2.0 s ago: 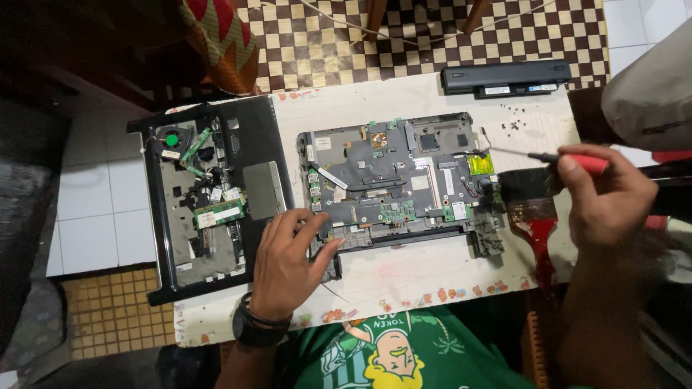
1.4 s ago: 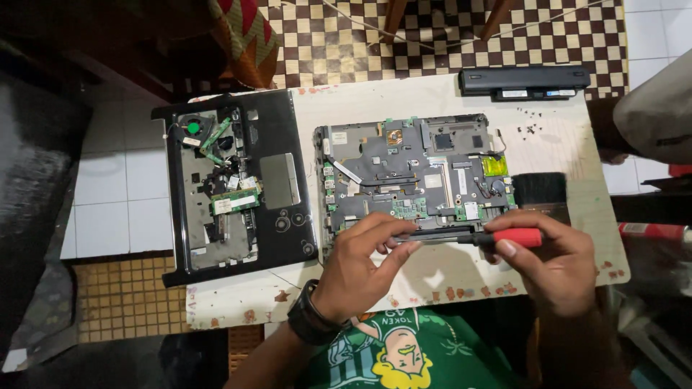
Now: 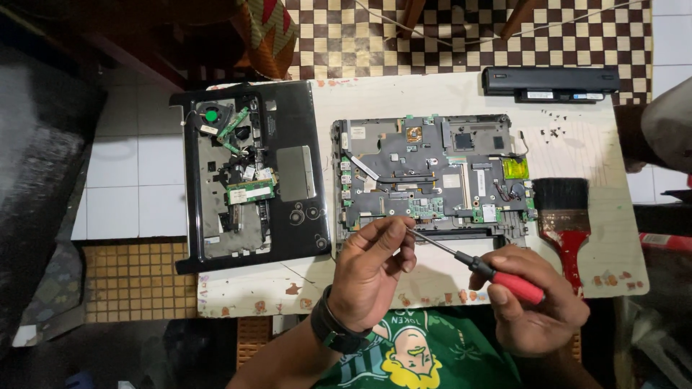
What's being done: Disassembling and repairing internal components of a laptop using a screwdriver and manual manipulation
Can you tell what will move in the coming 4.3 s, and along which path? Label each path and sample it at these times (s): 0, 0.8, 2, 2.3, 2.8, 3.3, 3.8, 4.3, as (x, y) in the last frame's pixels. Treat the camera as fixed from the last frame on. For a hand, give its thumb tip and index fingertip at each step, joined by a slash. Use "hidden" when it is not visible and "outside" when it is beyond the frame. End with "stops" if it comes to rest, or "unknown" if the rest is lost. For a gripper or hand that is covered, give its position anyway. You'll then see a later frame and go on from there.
red-handled screwdriver: (481, 267) (447, 268) (442, 270) (476, 259) (477, 179) (444, 166) stops
left hand: (399, 230)/(411, 225) (384, 219)/(398, 216) (387, 222)/(397, 217) (387, 215)/(400, 202) (431, 231)/(408, 186) (424, 229)/(405, 183) stops
right hand: (497, 286)/(500, 259) (447, 293)/(457, 267) (442, 293)/(453, 270) (478, 278)/(491, 254) (480, 188)/(489, 172) (442, 172)/(448, 156) (440, 167)/(439, 153) (440, 169)/(436, 153)

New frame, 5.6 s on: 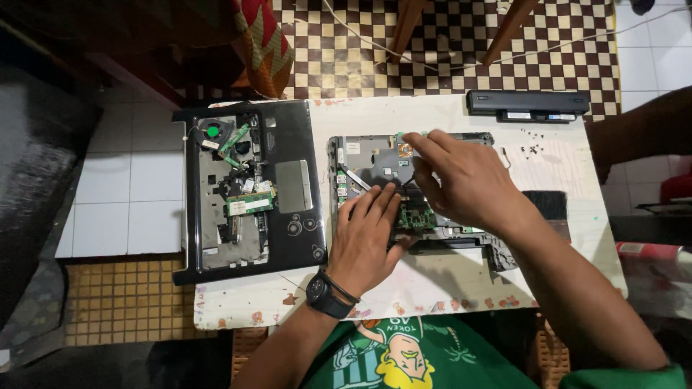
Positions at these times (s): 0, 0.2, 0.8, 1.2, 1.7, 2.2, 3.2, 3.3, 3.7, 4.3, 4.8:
left hand: (410, 238)/(399, 196) (407, 239)/(397, 196) (412, 184)/(405, 180) (423, 180)/(417, 168) (412, 167)/(423, 167) (420, 179)/(427, 134) (420, 181)/(425, 145) (411, 186)/(418, 149) (400, 206)/(395, 183) (399, 201)/(396, 184) (399, 199)/(397, 184)
right hand: (421, 165)/(406, 144) (401, 167)/(424, 176) (404, 169)/(417, 158) (415, 172)/(437, 169) (412, 178)/(423, 168) (418, 174)/(437, 161) (430, 170)/(434, 162) (423, 169)/(425, 164) (428, 167)/(424, 168) (423, 175)/(422, 177) (426, 167)/(420, 168)

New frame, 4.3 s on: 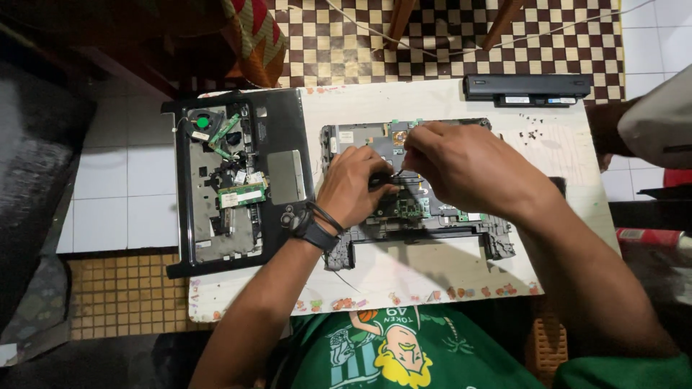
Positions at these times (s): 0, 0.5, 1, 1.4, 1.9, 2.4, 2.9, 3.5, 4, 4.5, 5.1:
red-handled screwdriver: (405, 164) (408, 163) (405, 164) (405, 165) (408, 164) (407, 165) (408, 169) (592, 115) (604, 125) (594, 125) (561, 153)
left hand: (394, 191)/(391, 173) (395, 189)/(391, 173) (394, 189)/(390, 174) (392, 188)/(389, 173) (394, 188)/(390, 173) (395, 189)/(389, 174) (394, 191)/(393, 176) (401, 183)/(396, 171) (398, 187)/(390, 170) (393, 197)/(384, 179) (426, 210)/(418, 186)
right hand: (416, 163)/(415, 165) (420, 154)/(413, 155) (414, 154)/(414, 158) (416, 159)/(409, 157) (424, 167)/(411, 161) (420, 164)/(412, 157) (413, 176)/(407, 169) (604, 107)/(618, 96) (621, 112)/(628, 113) (606, 119)/(614, 114) (576, 154)/(580, 146)

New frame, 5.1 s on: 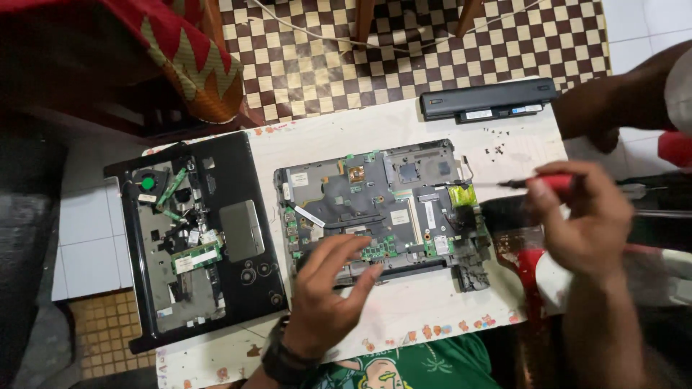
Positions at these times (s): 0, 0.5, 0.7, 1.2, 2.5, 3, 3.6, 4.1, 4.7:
red-handled screwdriver: (521, 184) (476, 240) (466, 247) (467, 263) (436, 297) (453, 267) (402, 238) (343, 230) (337, 232)
left hand: (379, 267)/(368, 241) (402, 276)/(389, 249) (392, 273)/(382, 254) (371, 268)/(378, 258) (367, 293)/(373, 289) (348, 279)/(334, 253) (356, 284)/(327, 251) (361, 285)/(327, 241) (350, 277)/(320, 241)
right hand: (536, 185)/(541, 175) (503, 237)/(502, 226) (495, 245)/(494, 231) (497, 264)/(495, 249) (458, 313)/(450, 296) (473, 286)/(480, 255) (408, 250)/(411, 225) (344, 243)/(344, 221) (334, 250)/(337, 225)

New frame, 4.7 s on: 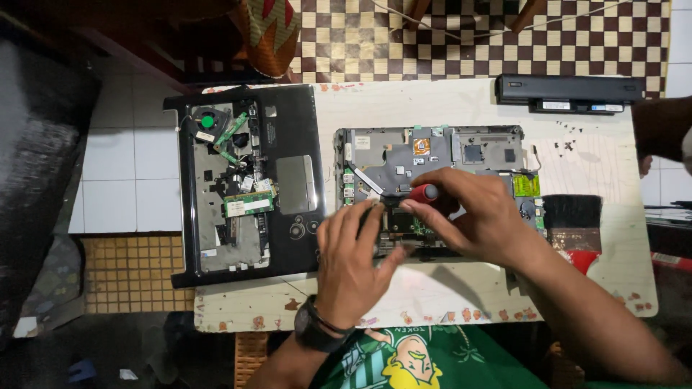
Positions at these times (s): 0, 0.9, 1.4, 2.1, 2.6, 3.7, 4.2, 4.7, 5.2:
red-handled screwdriver: (413, 196) (407, 198) (403, 201) (403, 206) (400, 201) (394, 206) (399, 201) (401, 202) (538, 171)
left hand: (409, 246)/(381, 206) (402, 208)/(404, 166) (401, 218)/(408, 159) (398, 209)/(410, 165) (393, 211)/(404, 163) (366, 222)/(357, 198) (367, 223)/(358, 199) (367, 223)/(358, 201) (397, 234)/(382, 193)
right hand: (408, 213)/(415, 188) (396, 228)/(412, 190) (403, 227)/(395, 190) (388, 221)/(419, 205) (398, 214)/(400, 182) (398, 221)/(397, 206) (402, 204)/(409, 192) (403, 211)/(405, 195) (572, 177)/(578, 159)

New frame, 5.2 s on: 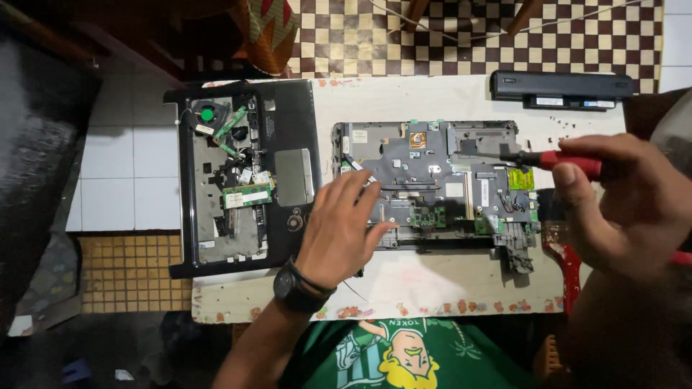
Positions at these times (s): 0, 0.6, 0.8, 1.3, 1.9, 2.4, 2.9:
red-handled screwdriver: (530, 159) (527, 181) (494, 177) (485, 180) (515, 195) (535, 219) (460, 215)
right hand: (563, 163)/(569, 146) (558, 186)/(565, 172) (515, 187)/(523, 171) (502, 188)/(510, 170) (530, 205)/(541, 193) (556, 199)/(543, 202) (450, 234)/(448, 204)

